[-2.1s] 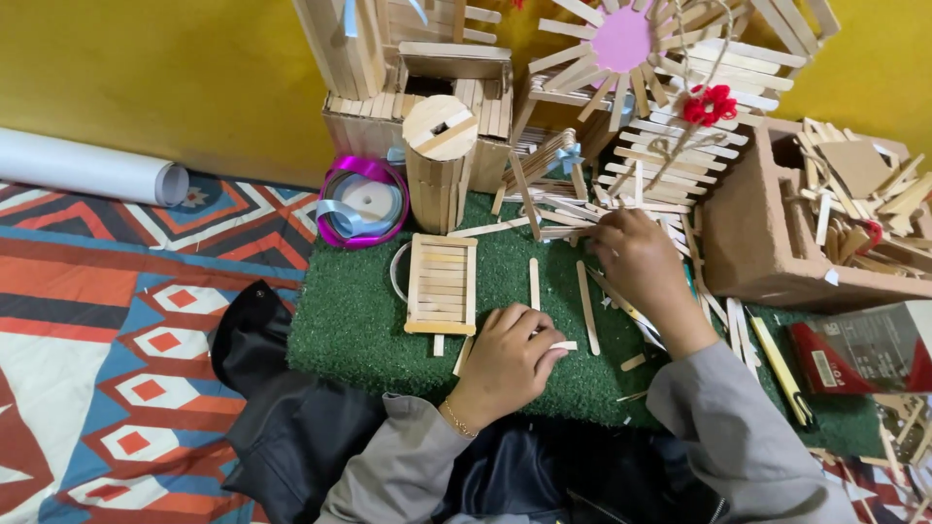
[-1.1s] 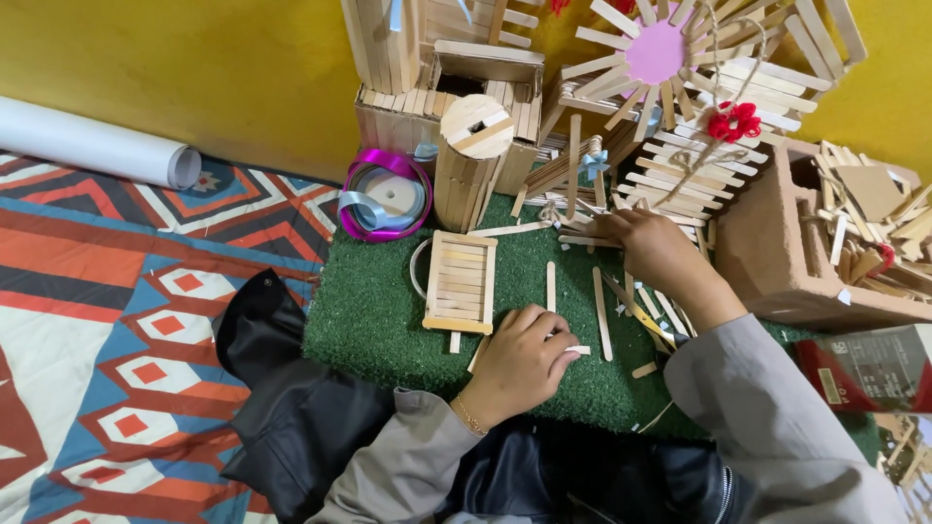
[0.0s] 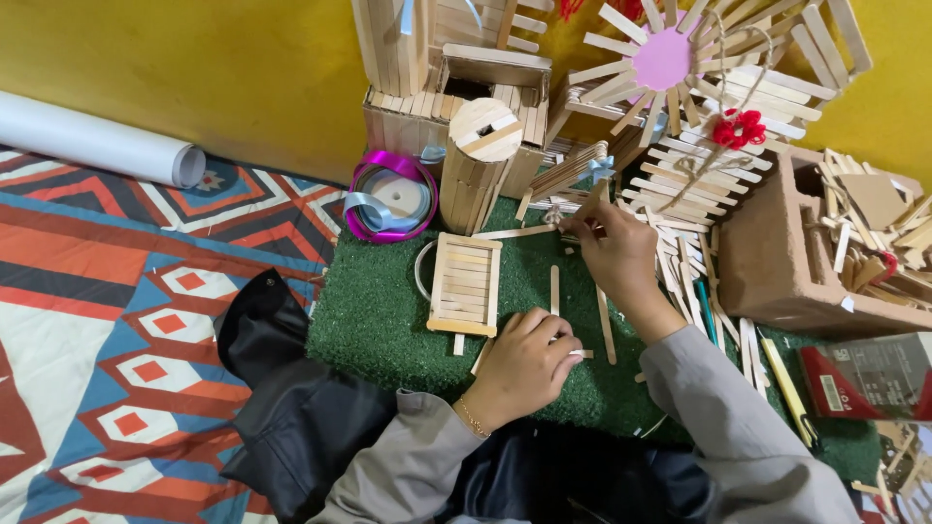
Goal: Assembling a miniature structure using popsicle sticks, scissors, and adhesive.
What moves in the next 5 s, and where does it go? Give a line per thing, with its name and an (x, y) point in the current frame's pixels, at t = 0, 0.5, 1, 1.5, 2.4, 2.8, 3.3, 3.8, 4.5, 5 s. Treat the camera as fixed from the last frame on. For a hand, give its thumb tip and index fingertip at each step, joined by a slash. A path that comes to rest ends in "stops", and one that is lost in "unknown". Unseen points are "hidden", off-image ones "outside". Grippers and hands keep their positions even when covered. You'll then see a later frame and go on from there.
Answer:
short popsicle stick: (581, 354) (578, 355) (565, 335) (595, 319) (599, 310) (600, 312) (600, 313) (598, 313) (604, 322) (614, 336)
wooden popsicle stick: (587, 205) (615, 221) (597, 308) (612, 318) (611, 312) (610, 313) (610, 315) (608, 314) (612, 322) (621, 336)
left hand: (583, 353)/(575, 348) (579, 352)/(573, 351) (546, 330)/(574, 329) (576, 318)/(574, 311) (583, 306)/(574, 297) (586, 307)/(574, 298) (584, 306)/(570, 299) (587, 310)/(570, 301) (609, 345)/(598, 295) (604, 339)/(603, 326)
right hand: (566, 222)/(577, 214) (590, 256)/(608, 251) (641, 307)/(633, 284) (644, 318)/(640, 301) (647, 312)/(639, 301) (647, 313)/(639, 302) (632, 320)/(635, 305) (630, 313)/(635, 304) (633, 323)/(636, 316) (635, 336)/(637, 327)

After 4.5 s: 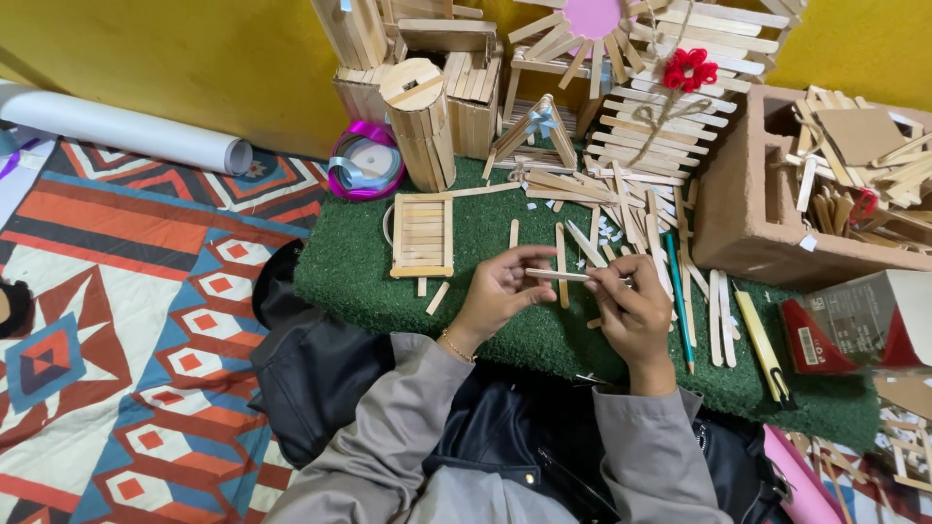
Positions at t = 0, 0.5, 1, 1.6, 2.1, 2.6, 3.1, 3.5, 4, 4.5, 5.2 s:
black-handled scissors: (587, 246) (587, 246) (587, 246) (618, 294) (641, 294) (569, 320) (569, 321) (566, 320) (566, 319) (582, 309) (612, 297)
short popsicle stick: (556, 275) (564, 287) (554, 296) (561, 266) (541, 257) (534, 260) (543, 280) (542, 280) (541, 281) (540, 275) (543, 285)
wooden popsicle stick: (565, 275) (571, 287) (569, 295) (579, 256) (556, 245) (552, 250) (568, 269) (566, 271) (564, 272) (544, 274) (549, 284)
left hand: (559, 296)/(553, 249) (556, 291)/(555, 279) (565, 302)/(568, 289) (551, 280)/(550, 273) (533, 269)/(533, 267) (522, 268)/(518, 276) (537, 287)/(527, 292) (538, 286)/(529, 292) (535, 287)/(525, 293) (533, 281)/(526, 286) (554, 289)/(546, 280)
right hand: (588, 276)/(587, 268) (585, 287)/(584, 278) (584, 296)/(583, 286) (622, 326)/(633, 292) (639, 340)/(647, 292) (575, 368)/(573, 317) (575, 361)/(575, 317) (573, 359)/(573, 316) (568, 351)/(571, 315) (576, 340)/(586, 308) (626, 325)/(631, 306)

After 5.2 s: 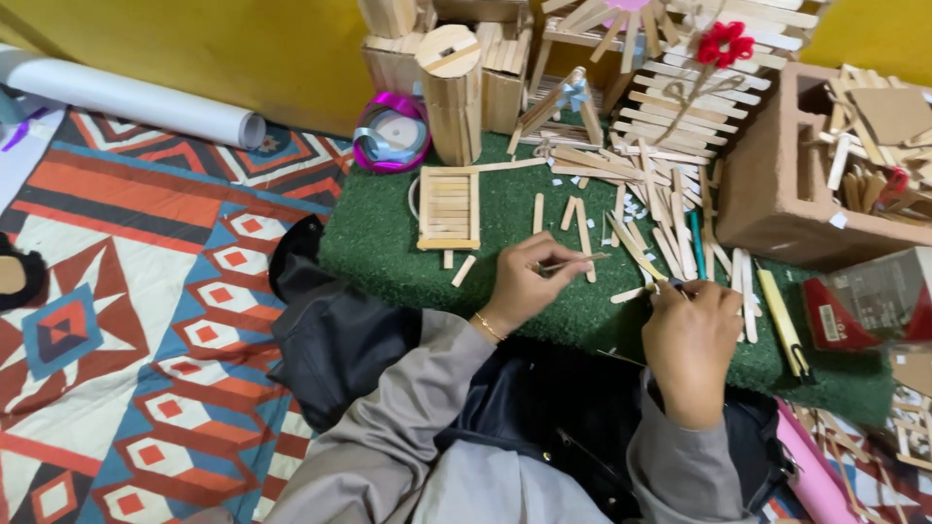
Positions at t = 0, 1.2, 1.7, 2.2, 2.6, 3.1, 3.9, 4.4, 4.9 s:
short popsicle stick: (575, 261) (570, 287) (581, 291) stops
wooden popsicle stick: (582, 259) (535, 258) (557, 263) (566, 253) (538, 229) (532, 224) (572, 265) (566, 241) (573, 238)
left hand: (587, 264)/(579, 255) (511, 268)/(522, 265) (527, 259)/(548, 259) (530, 242)/(551, 240) (512, 237)/(530, 223) (511, 250)/(518, 236) (544, 259)/(552, 259) (545, 253)/(548, 250) (476, 241)/(412, 189)
right hand: (654, 301)/(659, 283) (608, 289)/(601, 291) (643, 285)/(621, 276) (640, 286)/(622, 277) (636, 287)/(626, 280) (629, 289)/(621, 280) stops

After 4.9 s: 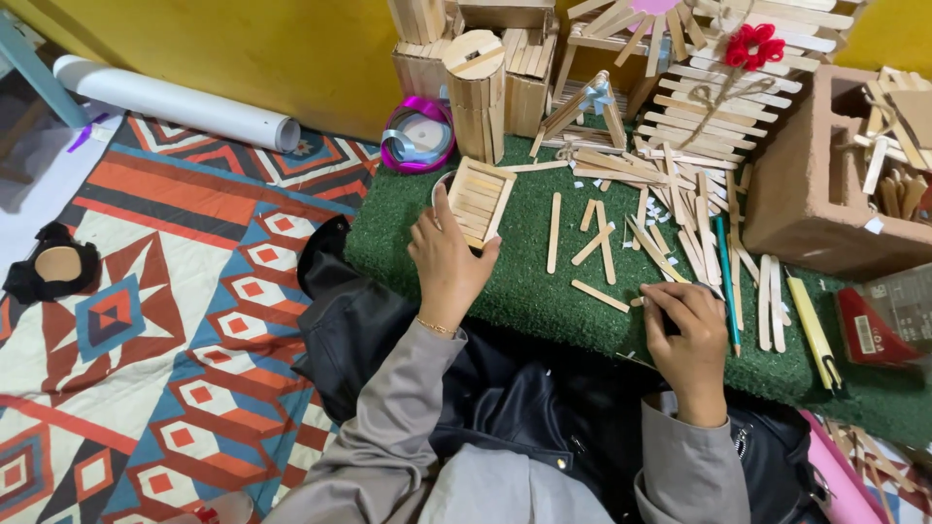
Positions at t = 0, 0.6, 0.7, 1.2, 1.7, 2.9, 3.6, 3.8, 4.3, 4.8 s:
black-handled scissors: (666, 262) (666, 262) (666, 262) (666, 262) (666, 262) (685, 279) (575, 357) (573, 347) (574, 341) (576, 338)
thin white tape roll: (440, 189) (440, 189) (456, 189) (506, 262) (540, 279) (556, 291) (527, 275) (531, 281) (531, 287) (533, 288)
small popsicle-stick tray: (478, 201) (401, 216) (403, 217) (434, 213) stops
left hand: (499, 241)/(439, 188) (422, 250)/(356, 207) (424, 252)/(359, 208) (464, 241)/(419, 207) (540, 309)/(534, 311) (556, 284)/(559, 284) (538, 273)/(539, 272) (543, 281)/(544, 280) stops
right hand: (647, 296)/(642, 287) (492, 224)/(483, 207) (483, 221)/(483, 217) (544, 295)/(527, 295) (555, 322)/(559, 317) (677, 318)/(693, 291) (575, 394)/(556, 357) (560, 379)/(562, 344) stops

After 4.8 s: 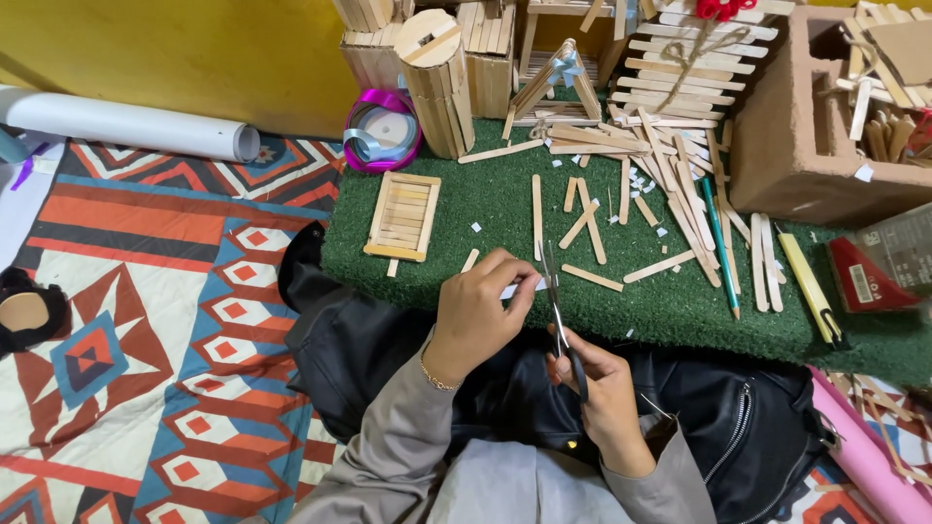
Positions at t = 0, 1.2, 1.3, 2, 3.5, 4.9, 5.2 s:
black-handled scissors: (562, 338) (632, 332) (636, 352) (586, 320) (681, 306) (637, 305) (638, 302)
thin white tape roll: (511, 290) (492, 238) (504, 244) (538, 231) stops
short popsicle stick: (593, 278) (593, 278) (593, 278) (593, 278) (607, 275) (616, 298) (615, 299)
left hand: (530, 280)/(528, 278) (511, 256)/(514, 238) (524, 257)/(523, 224) (560, 274)/(566, 278) (582, 273)/(580, 273) (599, 310)/(608, 302) (587, 303)/(596, 300)
right hand: (555, 362)/(552, 330) (617, 347)/(627, 314) (608, 359)/(631, 313) (595, 359)/(608, 310) (619, 323)/(658, 303) (600, 305)/(642, 299) (599, 302)/(643, 297)

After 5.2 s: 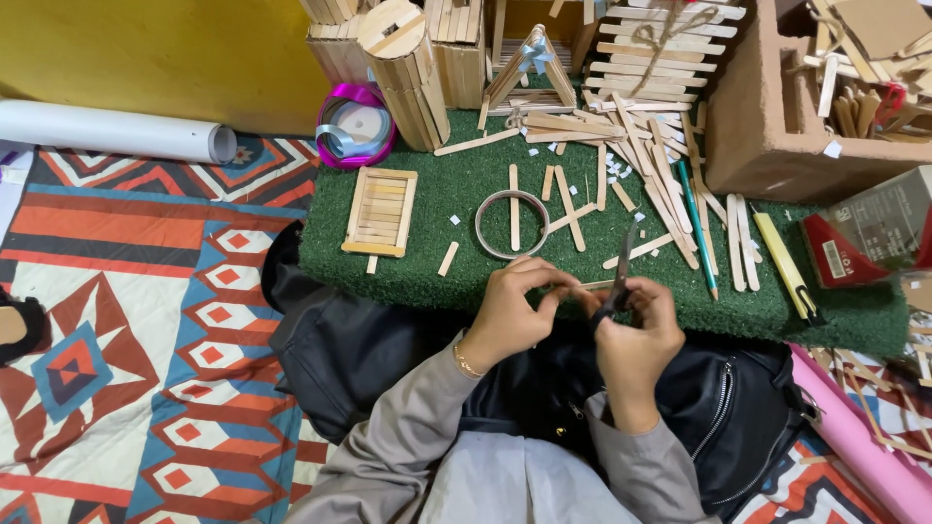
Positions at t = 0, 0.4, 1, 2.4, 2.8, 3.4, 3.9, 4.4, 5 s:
black-handled scissors: (617, 287) (653, 298) (650, 296) (567, 292) (561, 354) (543, 343) (545, 344) (546, 340) (580, 321)
thin white tape roll: (513, 224) (513, 224) (513, 225) (486, 274) (468, 292) (475, 300) (477, 300) (473, 299) (458, 206)
short popsicle stick: (594, 285) (584, 265) (552, 255) stops
left hand: (567, 290)/(577, 287) (555, 275)/(561, 272) (501, 254)/(518, 241) (517, 299)/(522, 276) (498, 280)/(498, 284) (507, 291)/(503, 290) (508, 291)/(506, 292) (506, 291)/(506, 292) (473, 215)/(473, 178)
right hand: (580, 289)/(623, 282) (616, 281)/(663, 275) (613, 293)/(655, 280) (529, 305)/(555, 261) (527, 358)/(550, 308) (517, 359)/(524, 319) (520, 361)/(526, 321) (526, 363)/(531, 329) (549, 346)/(580, 303)

